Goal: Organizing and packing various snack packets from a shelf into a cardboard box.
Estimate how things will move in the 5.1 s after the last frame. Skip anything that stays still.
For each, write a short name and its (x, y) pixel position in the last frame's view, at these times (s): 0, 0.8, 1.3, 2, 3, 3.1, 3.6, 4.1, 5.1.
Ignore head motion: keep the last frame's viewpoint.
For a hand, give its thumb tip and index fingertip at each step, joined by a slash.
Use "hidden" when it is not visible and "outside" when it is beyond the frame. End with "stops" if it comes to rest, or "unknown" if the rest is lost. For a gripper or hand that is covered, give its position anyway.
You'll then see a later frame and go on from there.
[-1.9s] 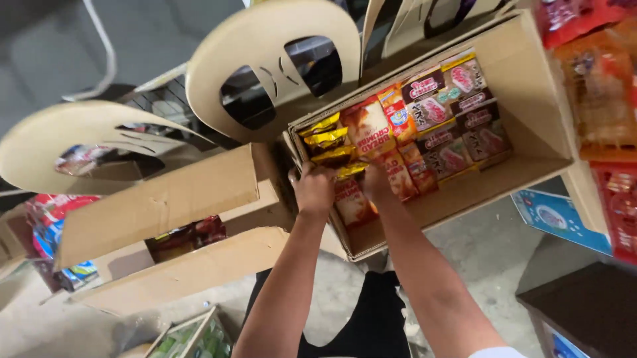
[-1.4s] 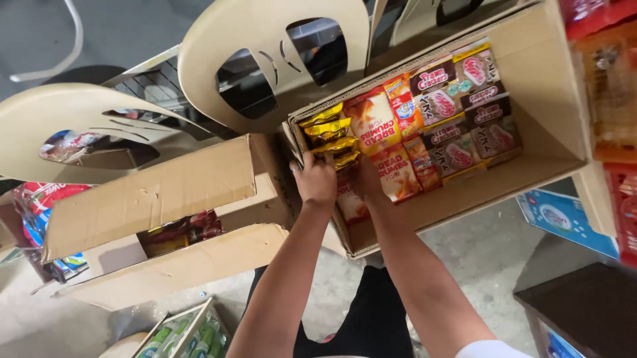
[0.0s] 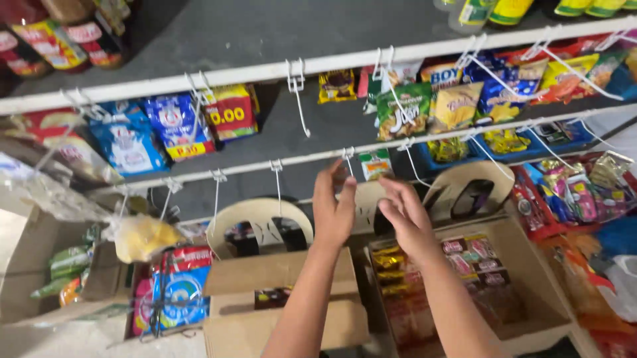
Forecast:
yellow snack packet: (336, 87) (333, 98) (351, 162) (433, 340) (408, 344) (404, 340) (387, 319) stops
yellow snack packet: hidden hidden (349, 112) (349, 112) (349, 112) (349, 112) (337, 93) (328, 79) (408, 263)
left hand: (353, 181)/(340, 157) (329, 100)/(320, 95) (348, 196)/(333, 164) (420, 351)/(413, 335) (423, 349)/(410, 334) (421, 323)/(419, 310) (325, 120)/(318, 117) (324, 82)/(306, 76) (398, 274)/(392, 251)
right hand: (385, 202)/(383, 180) (332, 112)/(347, 86) (362, 166)/(369, 154) (437, 354)/(438, 343) (416, 347)/(422, 330) (418, 309)/(421, 303) (342, 124)/(345, 110) (327, 89)/(345, 68) (406, 278)/(413, 245)

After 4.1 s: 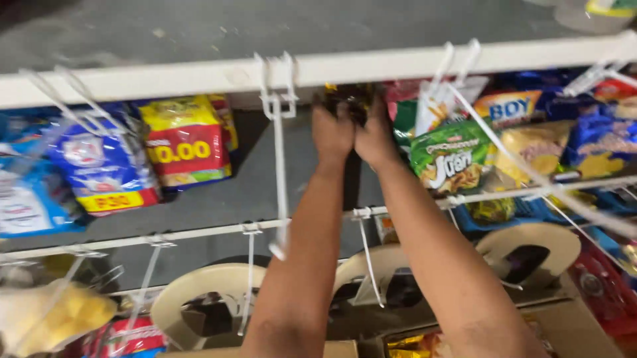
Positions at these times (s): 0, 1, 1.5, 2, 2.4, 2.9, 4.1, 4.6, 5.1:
yellow snack packet: (346, 97) outside outside outside outside stops
left hand: (342, 103)/(316, 93) outside outside outside outside outside outside outside outside/(459, 350)
right hand: (346, 114)/(372, 84) outside outside outside outside outside outside outside outside

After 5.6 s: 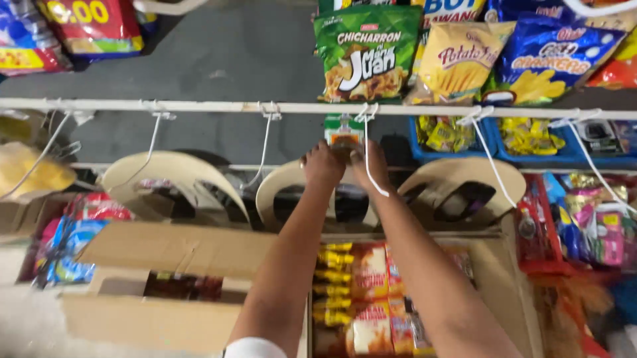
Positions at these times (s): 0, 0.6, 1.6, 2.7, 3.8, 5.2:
green and white curry mix sachet: (344, 141) (348, 141) outside (391, 264) (385, 259) (381, 246)
green and white curry mix sachet: (351, 133) (351, 133) (351, 133) (351, 133) (351, 133) (400, 269)
left hand: (342, 155)/(326, 148) (338, 159)/(323, 150) outside (375, 263)/(364, 254) (396, 283)/(395, 268) (384, 283)/(380, 278)
right hand: (353, 158)/(360, 150) (350, 155)/(355, 152) outside/(442, 347) (393, 278)/(391, 275) (401, 281)/(404, 265) (404, 285)/(409, 279)

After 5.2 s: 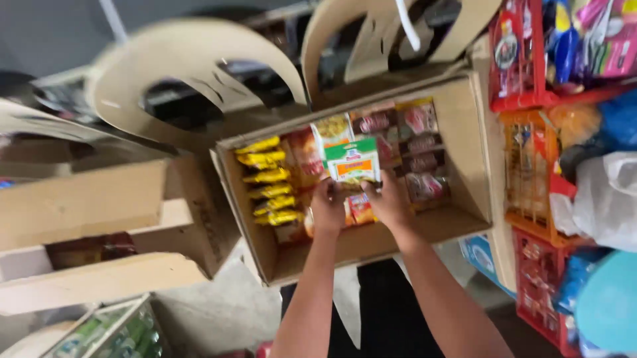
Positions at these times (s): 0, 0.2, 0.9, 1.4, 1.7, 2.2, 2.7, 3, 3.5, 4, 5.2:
green and white curry mix sachet: (353, 166) (354, 163) (346, 153) stops
green and white curry mix sachet: hidden hidden hidden outside outside outside (333, 141) (355, 205) (340, 211) (335, 214) (336, 209)
green and white curry mix sachet: hidden hidden hidden hidden hidden hidden (334, 87) (357, 173) (356, 191) (362, 184) (358, 192)
left hand: (338, 186)/(333, 180) (342, 181)/(340, 180) (336, 171)/(326, 159) (258, 109)/(253, 106) outside outside (317, 158)/(312, 146) (343, 206)/(341, 203) (329, 214)/(323, 208) (328, 215)/(324, 207) (326, 215)/(319, 206)
right hand: (363, 183)/(370, 172) (364, 175)/(372, 161) (362, 166)/(363, 149) (292, 113)/(291, 98) outside outside (352, 124)/(349, 112) (373, 188)/(369, 187) (370, 196)/(372, 194) (369, 199)/(368, 199) (359, 193)/(369, 194)

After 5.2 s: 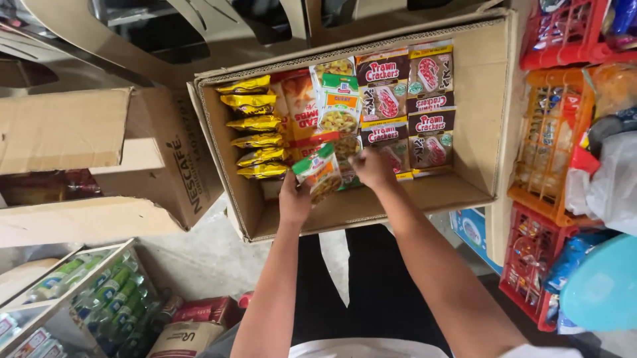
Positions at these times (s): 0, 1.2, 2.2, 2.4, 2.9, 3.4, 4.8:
green and white curry mix sachet: (318, 173) (351, 145) (346, 144) (347, 141) (337, 165) (324, 171) (329, 150)
green and white curry mix sachet: (347, 159) (351, 177) (351, 177) (351, 177) (358, 149) (349, 158) (353, 165)
left hand: (309, 179)/(302, 169) (328, 166)/(325, 155) (329, 130)/(312, 119) (330, 132)/(314, 123) (320, 171)/(314, 162) (306, 173)/(301, 164) (309, 147)/(307, 134)
right hand: (348, 160)/(359, 163) (372, 150)/(373, 148) (360, 160)/(369, 142) (360, 161)/(369, 135) (365, 158)/(361, 128) (360, 151)/(351, 138) (370, 162)/(367, 157)

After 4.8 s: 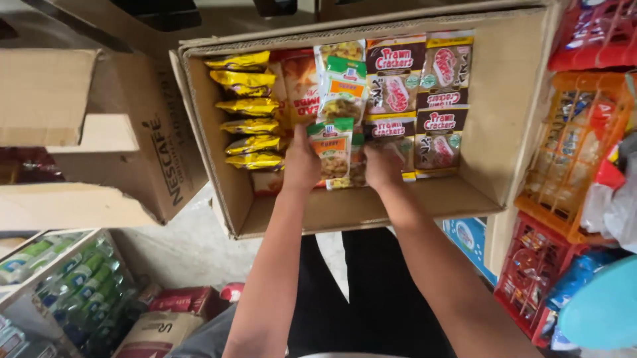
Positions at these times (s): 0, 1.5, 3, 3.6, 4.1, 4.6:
green and white curry mix sachet: (343, 91) (342, 90) (338, 77) stops
left hand: (309, 143)/(308, 128) (334, 116)/(317, 97) (354, 131)/(340, 89) (365, 135)/(355, 101) unknown
right hand: (372, 163)/(369, 157) (347, 114)/(358, 93) (367, 98)/(392, 60) (378, 123)/(414, 85) (569, 282)/(517, 145) unknown

